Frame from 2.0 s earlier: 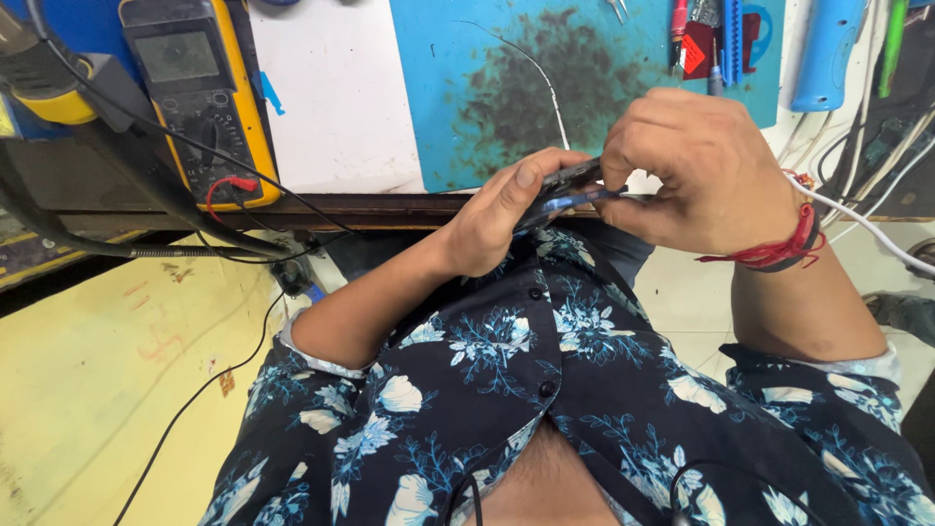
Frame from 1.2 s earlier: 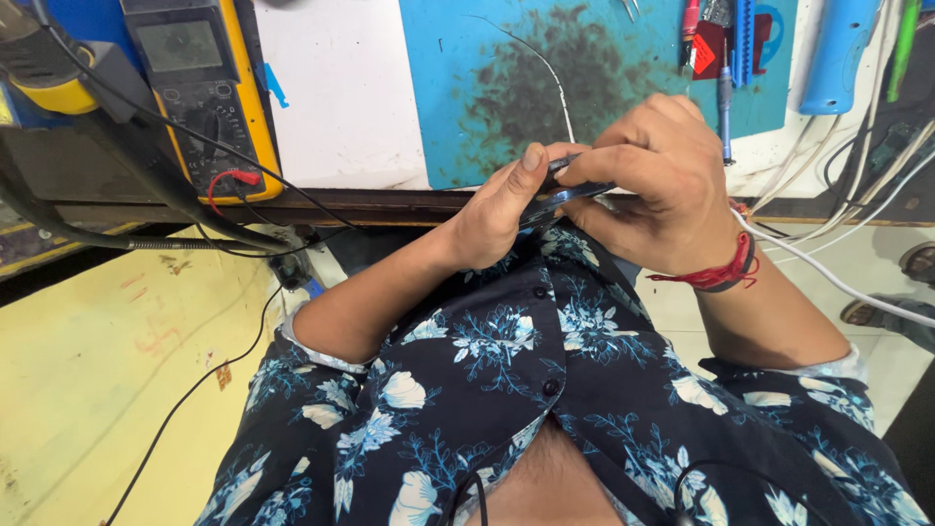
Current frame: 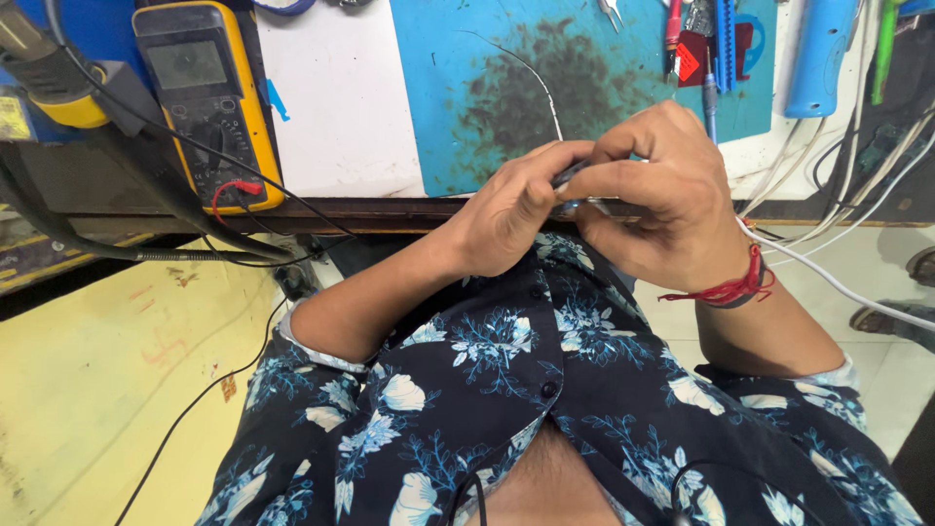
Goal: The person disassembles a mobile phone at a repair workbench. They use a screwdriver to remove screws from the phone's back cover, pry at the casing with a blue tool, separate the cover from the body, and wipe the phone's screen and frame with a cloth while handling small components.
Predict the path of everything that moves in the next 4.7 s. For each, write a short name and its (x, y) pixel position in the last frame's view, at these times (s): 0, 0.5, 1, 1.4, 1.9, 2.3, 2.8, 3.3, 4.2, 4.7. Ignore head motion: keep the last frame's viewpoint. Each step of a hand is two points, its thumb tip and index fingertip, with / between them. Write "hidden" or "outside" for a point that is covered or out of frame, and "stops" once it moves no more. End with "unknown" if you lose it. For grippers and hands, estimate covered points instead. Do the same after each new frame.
phone body with silver inner frame: (573, 202) (605, 218) (567, 115) (531, 117) (524, 111) (523, 111) (525, 114) (525, 113) (538, 118) (546, 112)
black phone screen with green backing: (570, 171) (577, 120) (567, 111) (531, 112) (524, 108) (523, 110) (525, 111) (524, 110) (538, 115) (544, 111)
blue utility knife: (725, 39) (725, 39) (725, 39) (725, 39) (780, 21) (683, 98) (683, 104) (685, 105) (697, 97) (721, 96)
left hand: (533, 198)/(601, 155) (616, 202)/(681, 176) (551, 193)/(525, 51) (522, 171)/(512, 63) (512, 164)/(503, 67) (521, 166)/(495, 64) (523, 160)/(495, 61) (523, 161)/(495, 63) (539, 163)/(538, 58) (547, 160)/(544, 57)
right hand: (584, 218)/(572, 188) (677, 114)/(616, 113) (589, 129)/(577, 134) (690, 82)/(708, 59) (773, 17)/(795, 3) (651, 79)/(657, 69) (633, 83)/(639, 63) (633, 85)/(637, 67) (641, 98)/(630, 93) (652, 96)/(640, 92)

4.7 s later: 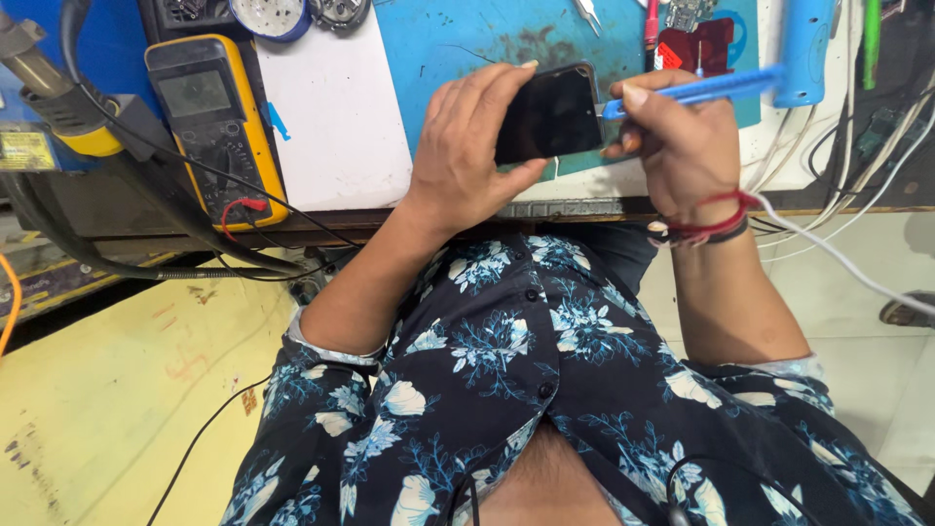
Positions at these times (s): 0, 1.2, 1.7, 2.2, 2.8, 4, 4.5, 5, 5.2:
phone body with silver inner frame: (533, 118) (566, 88) (532, 91) (545, 86) (542, 92) (668, 60) (537, 93) (516, 94) (516, 94)
black phone screen with green backing: (532, 117) (529, 82) (498, 81) (489, 96) (486, 106) hidden hidden hidden hidden
blue utility knife: (691, 92) (681, 120) (573, 123) (559, 175) (581, 168) (751, 102) (722, 51) (671, 58) (671, 58)
light blue electric rotary tool: (805, 44) (805, 44) (805, 44) (805, 44) (805, 44) (805, 44) (805, 44) (826, 18) (861, 53)
left hand: (539, 164)/(527, 66) (571, 126)/(526, 43) (525, 109)/(497, 52) (521, 122)/(496, 61) (490, 114)/(512, 88) outside (504, 117)/(510, 81) (565, 447)/(636, 356) outside
right hand: (637, 96)/(626, 93) (604, 105)/(613, 91) (530, 155)/(545, 110) (536, 147)/(538, 113) (561, 137)/(567, 122) (695, 98)/(671, 91) (678, 65)/(695, 41) (814, 72)/(874, 21) (847, 85)/(869, 56)

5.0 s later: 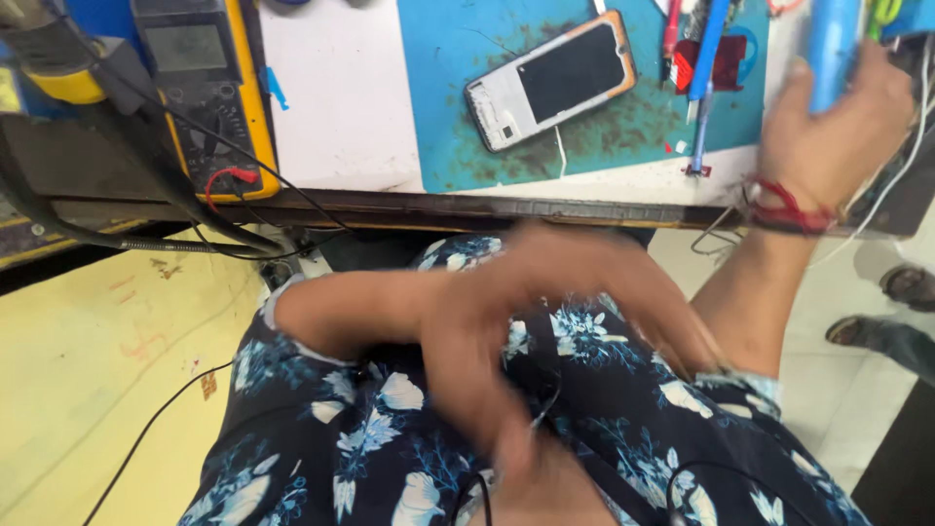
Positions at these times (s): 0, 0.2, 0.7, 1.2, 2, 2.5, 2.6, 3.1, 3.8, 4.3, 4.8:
phone body with silver inner frame: (551, 82) (551, 82) (551, 82) (551, 82) (561, 95) (559, 99) stops
light blue electric rotary tool: (833, 47) (862, 84) (824, 140) (652, 180) (569, 246) (560, 257) (557, 254) (546, 244) stops
left hand: (585, 449)/(660, 360) outside outside outside (500, 156)/(469, 65) (498, 155)/(469, 78) (498, 156)/(468, 77) stops
right hand: (806, 99)/(866, 56) (837, 115)/(858, 90) (868, 132)/(827, 119) (689, 157)/(666, 136) (558, 246)/(585, 211) (550, 251)/(576, 220) (548, 248)/(574, 217) (538, 240)/(565, 206) stops

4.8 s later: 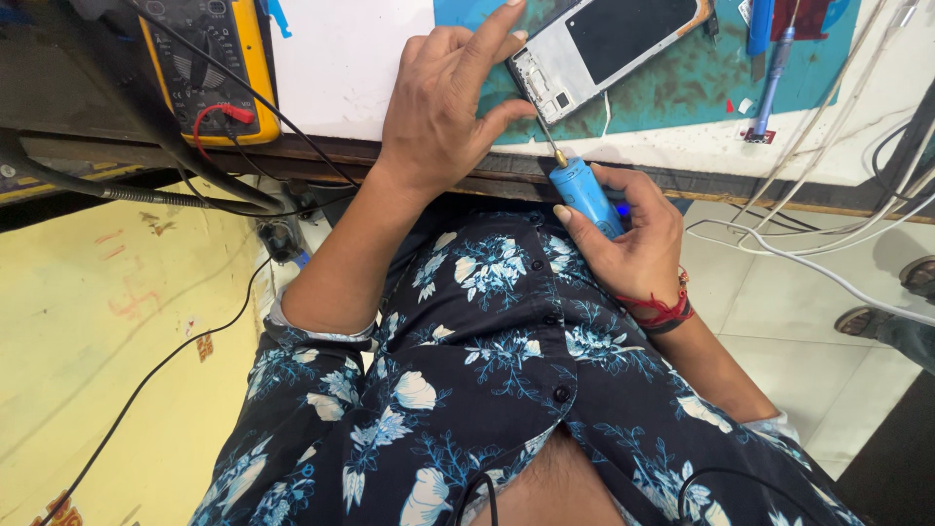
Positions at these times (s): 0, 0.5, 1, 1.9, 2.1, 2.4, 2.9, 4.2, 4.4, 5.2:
phone body with silver inner frame: (608, 45) (613, 43) (602, 46) (604, 45) (604, 45) (604, 44) (606, 41) (595, 64) stops
light blue electric rotary tool: (589, 205) (720, 179) (717, 186) (697, 197) (693, 199) (683, 204) (640, 220) (716, 107) stops
left hand: (534, 116)/(509, 8) (556, 137)/(524, 17) (547, 131)/(521, 23) (546, 131)/(522, 30) (547, 129)/(521, 30) (546, 129)/(522, 31) (546, 130)/(521, 30) (518, 107)/(536, 10) stops
right hand: (563, 211)/(592, 172) (684, 180)/(734, 152) (686, 188)/(731, 163) (666, 195)/(710, 174) (661, 198)/(706, 175) (653, 203)/(695, 180) (612, 225)/(651, 190) (707, 138)/(690, 87) (707, 136)/(692, 88) (690, 141)/(690, 89)

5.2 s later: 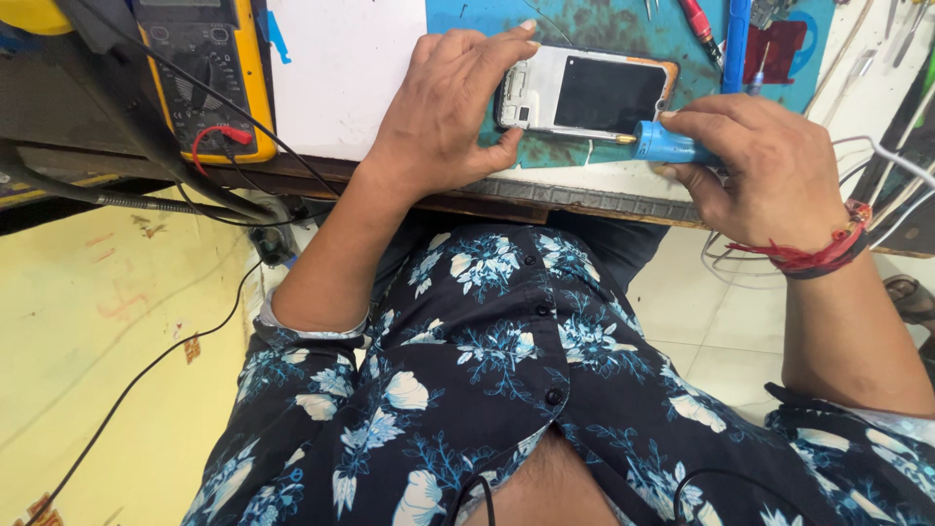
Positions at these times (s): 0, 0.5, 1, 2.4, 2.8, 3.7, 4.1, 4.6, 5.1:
light blue electric rotary tool: (691, 145) (700, 148) (710, 149) (750, 161) (769, 167) (799, 165) (800, 167) (806, 165) (769, 172)
right hand: (669, 170)/(670, 123) (687, 173)/(684, 126) (696, 173)/(695, 126) (736, 185)/(737, 139) (758, 189)/(764, 141) (782, 187)/(790, 139) (782, 190)/(790, 142) (784, 185)/(799, 142) (742, 193)/(774, 147)

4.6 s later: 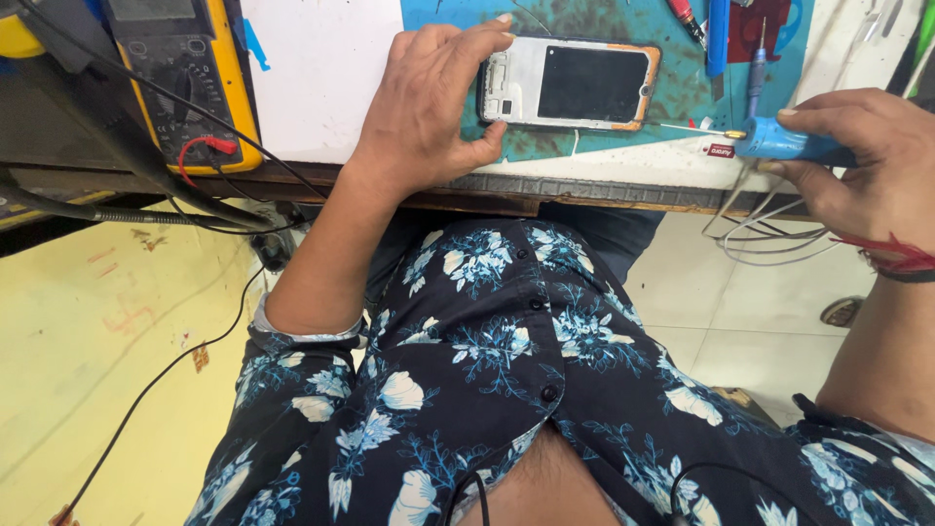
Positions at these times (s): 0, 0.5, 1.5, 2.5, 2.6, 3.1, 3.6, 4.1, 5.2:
phone body with silver inner frame: (568, 83) (567, 84) (543, 45) (522, 43) (521, 45) (520, 49) (517, 53) stops
light blue electric rotary tool: (799, 142) (761, 152) (631, 167) (566, 166) (566, 168) (565, 180) (572, 202) (577, 208) (576, 212)
left hand: (495, 126)/(496, 47) (502, 127)/(506, 32) (532, 11)/outside outside outside outside outside outside outside
right hand: (778, 164)/(791, 119) (735, 174)/(765, 126) (607, 167)/(646, 117) (536, 175)/(569, 132) (535, 178)/(568, 133) (538, 190)/(572, 147) (547, 210)/(579, 169) (552, 218)/(583, 177) (553, 222)/(579, 181)

